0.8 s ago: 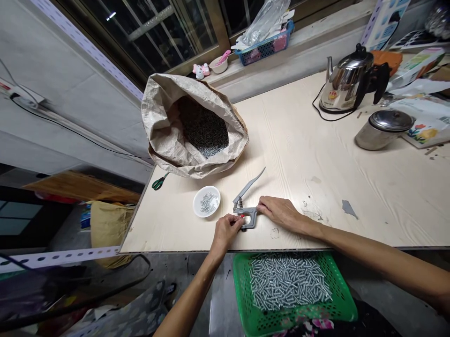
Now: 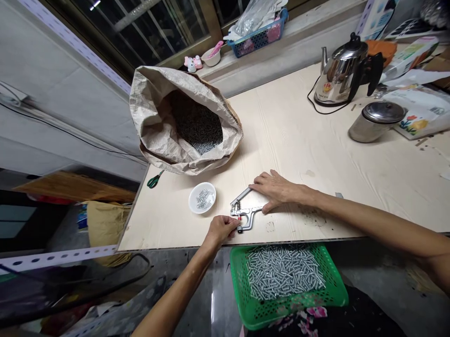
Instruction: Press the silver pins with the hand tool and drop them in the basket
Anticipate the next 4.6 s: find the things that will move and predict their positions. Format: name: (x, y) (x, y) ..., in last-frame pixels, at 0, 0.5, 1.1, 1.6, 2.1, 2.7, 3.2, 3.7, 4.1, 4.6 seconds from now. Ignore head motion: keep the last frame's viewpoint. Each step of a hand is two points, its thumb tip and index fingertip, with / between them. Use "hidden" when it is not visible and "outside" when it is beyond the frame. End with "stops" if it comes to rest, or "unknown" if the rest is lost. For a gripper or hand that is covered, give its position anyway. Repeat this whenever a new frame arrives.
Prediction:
silver hand press pliers: (247, 209) (248, 208) (257, 204) (251, 212) (247, 210) stops
small silver pin: (240, 223) hidden hidden hidden (241, 223) (249, 252) hidden hidden hidden hidden
small silver pin: hidden hidden hidden hidden hidden hidden hidden (232, 212) (240, 220) (242, 224)
left hand: (243, 220)/(238, 228) (243, 212)/(239, 208) (262, 207)/(258, 203) (239, 207)/(236, 211) (241, 223)/(239, 233) (240, 241)/(242, 244) (209, 199)/(210, 201) (233, 210)/(233, 214) (240, 218)/(240, 222) (245, 222)/(238, 229)
right hand: (263, 213)/(252, 191) (262, 211)/(254, 196) (267, 204)/(268, 201) (268, 215)/(262, 199) (259, 210)/(264, 212) (259, 209)/(263, 212) (260, 208)/(263, 211) (258, 203)/(263, 207) (259, 206)/(263, 209) (262, 206)/(262, 209)

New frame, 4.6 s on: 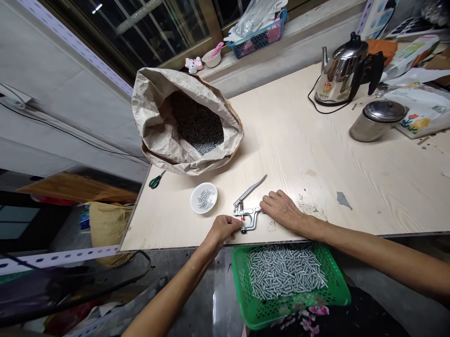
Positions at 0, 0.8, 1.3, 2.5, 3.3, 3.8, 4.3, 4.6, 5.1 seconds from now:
silver hand press pliers: (249, 209) (251, 214) (252, 216) (265, 205) (247, 214) (248, 209) (250, 201) stops
left hand: (247, 222)/(240, 229) (250, 227)/(243, 236) (248, 229)/(243, 239) (267, 209)/(266, 201) (267, 223)/(269, 217) (239, 225)/(234, 231) (208, 202)/(211, 201) (208, 195)/(210, 197) (209, 195)/(212, 196)
right hand: (263, 205)/(264, 208) (267, 217)/(254, 191) (270, 220)/(257, 193) (271, 204)/(272, 203) (265, 186)/(265, 188) (263, 207)/(265, 208) (265, 198)/(267, 202) stops

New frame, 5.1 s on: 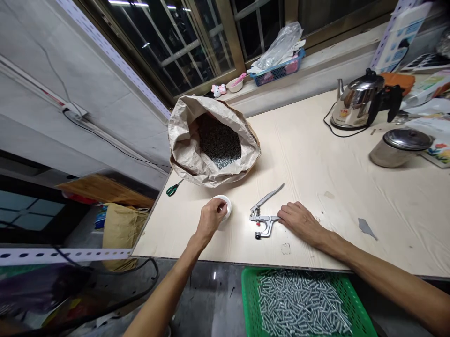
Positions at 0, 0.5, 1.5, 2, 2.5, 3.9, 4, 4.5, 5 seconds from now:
silver hand press pliers: (265, 216) (263, 220) (266, 234) (267, 235) (267, 234) (265, 225) (264, 225) (262, 221) (264, 216)
small silver pin: hidden (254, 231) (259, 251) (260, 251) (260, 251) hidden hidden (254, 237) hidden
left hand: (225, 207)/(227, 208) (255, 231)/(256, 233) (264, 251)/(256, 257) (264, 251)/(257, 257) (262, 250)/(256, 259) (288, 248)/(290, 239) (287, 249)/(288, 240) (251, 235)/(248, 242) (221, 210)/(222, 213)
right hand: (280, 215)/(282, 220) (282, 219)/(283, 223) (286, 244)/(271, 206) (287, 241)/(275, 214) (287, 239)/(278, 218) (279, 197)/(277, 202) (279, 196)/(277, 201) (279, 218)/(283, 223) (280, 215)/(282, 219)

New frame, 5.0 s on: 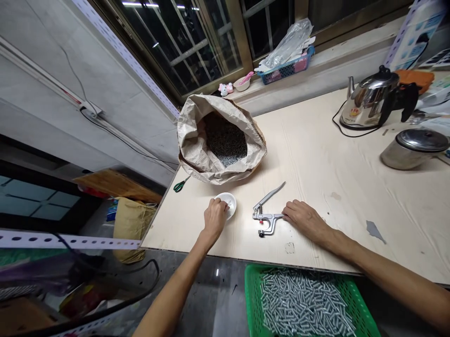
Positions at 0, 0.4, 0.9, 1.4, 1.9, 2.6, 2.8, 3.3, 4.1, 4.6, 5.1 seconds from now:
silver hand press pliers: (268, 214) (268, 214) (268, 213) (268, 213) (269, 213) (269, 214) (268, 216) (270, 228) stops
small silver pin: hidden hidden hidden (249, 220) (255, 224) (261, 225) (262, 229) (263, 243) (263, 248) stops
left hand: (226, 207)/(226, 209) (223, 203)/(224, 206) (223, 203)/(224, 205) (246, 219)/(247, 221) (255, 220)/(254, 224) (264, 224)/(260, 229) (267, 229)/(260, 234) (270, 244)/(260, 247) (271, 247)/(261, 251) (270, 247)/(263, 251) (267, 247)/(260, 255)
right hand: (284, 214)/(286, 218) (284, 213)/(286, 217) (285, 212)/(287, 217) (285, 212)/(287, 217) (287, 210)/(288, 218) (287, 211)/(288, 220) (286, 212)/(288, 220) (295, 239)/(278, 201) (294, 240)/(276, 204) (294, 243)/(278, 206) (291, 239)/(282, 212)

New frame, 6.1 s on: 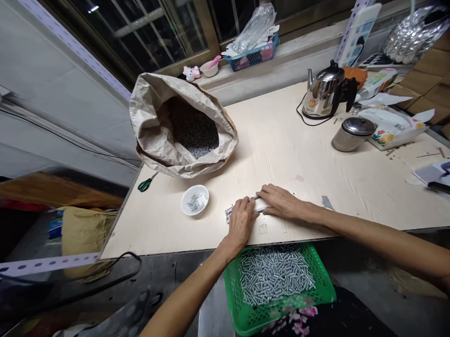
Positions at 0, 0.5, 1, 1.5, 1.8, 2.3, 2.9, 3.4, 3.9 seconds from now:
silver hand press pliers: (255, 205) (242, 213) (242, 209) (242, 209) (241, 208) (242, 210) (242, 210) (242, 216) (243, 217)
small silver pin: hidden hidden hidden hidden hidden (227, 218) (236, 223) (238, 231) (238, 234)
left hand: (257, 212)/(258, 203) (231, 219)/(227, 222) (228, 220)/(225, 226) (203, 204)/(205, 208) (200, 198)/(202, 201) (229, 219)/(229, 218) (238, 220)/(235, 225) (243, 231)/(235, 236) (243, 231)/(237, 238)
right hand: (262, 210)/(259, 201) (257, 206)/(256, 205) (256, 205)/(258, 209) (257, 207)/(259, 209) (256, 206)/(258, 208) (257, 208)/(257, 212) (257, 206)/(259, 211) (255, 211)/(258, 215) (262, 222)/(249, 194)

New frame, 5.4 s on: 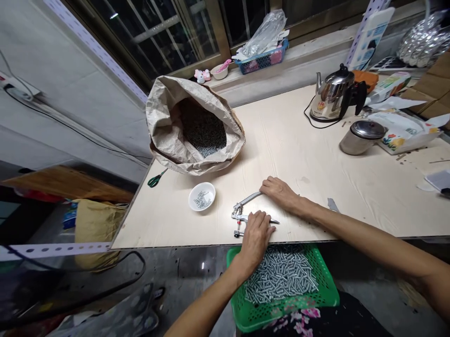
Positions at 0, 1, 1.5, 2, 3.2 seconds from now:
small silver pin: hidden hidden hidden (230, 213) (235, 232)
left hand: (273, 227)/(273, 216) (247, 239)/(247, 241) (206, 200)/(208, 203) (229, 211)/(229, 216) (236, 229)/(236, 235)
right hand: (263, 191)/(262, 193) (265, 189)/(261, 192) (267, 189)/(259, 191) (263, 191)/(259, 190) (258, 222)/(259, 223)

